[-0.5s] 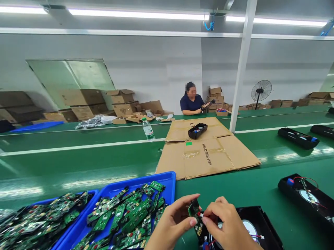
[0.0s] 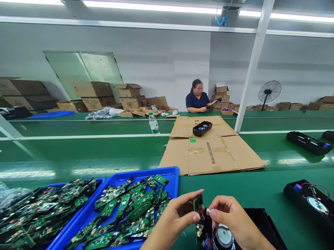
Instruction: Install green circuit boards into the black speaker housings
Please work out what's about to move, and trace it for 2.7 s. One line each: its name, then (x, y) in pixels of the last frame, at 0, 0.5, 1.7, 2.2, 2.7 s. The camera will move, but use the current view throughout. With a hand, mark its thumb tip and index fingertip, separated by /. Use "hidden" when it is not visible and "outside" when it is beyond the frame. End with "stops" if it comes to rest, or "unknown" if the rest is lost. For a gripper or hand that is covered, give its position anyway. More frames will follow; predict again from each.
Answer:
green circuit board: (199, 214) (201, 217) (199, 222) (211, 223) (219, 224)
left hand: (202, 216)/(204, 193) (206, 212)/(205, 199) (212, 242)/(209, 217) unknown
right hand: (207, 213)/(209, 219) (212, 210)/(209, 220) (203, 219)/(203, 229) (257, 222)/(259, 229) (249, 222)/(248, 226)

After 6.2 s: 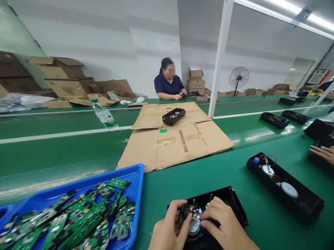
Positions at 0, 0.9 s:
green circuit board: (189, 212) (196, 218)
left hand: (189, 213)/(187, 206) (193, 224)/(200, 217)

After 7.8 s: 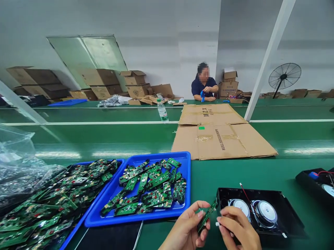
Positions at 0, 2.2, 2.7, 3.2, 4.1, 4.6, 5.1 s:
black speaker housing: (258, 215) (258, 215) (258, 215) (250, 209) (258, 206) stops
green circuit board: (208, 216) hidden hidden (252, 219) (242, 197) (246, 200) (249, 204)
right hand: (224, 225)/(216, 224) (224, 226)/(218, 233) (246, 233)/(235, 221) (274, 220)/(274, 225) (255, 200)/(250, 206) (255, 203)/(252, 213) (253, 204)/(250, 207)

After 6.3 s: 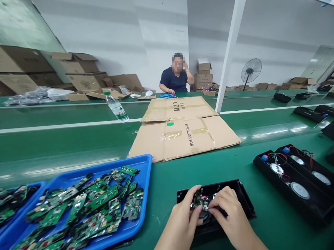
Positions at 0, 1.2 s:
left hand: (202, 204)/(202, 188) (199, 205)/(210, 199)
right hand: (211, 205)/(211, 212) (209, 208)/(210, 203)

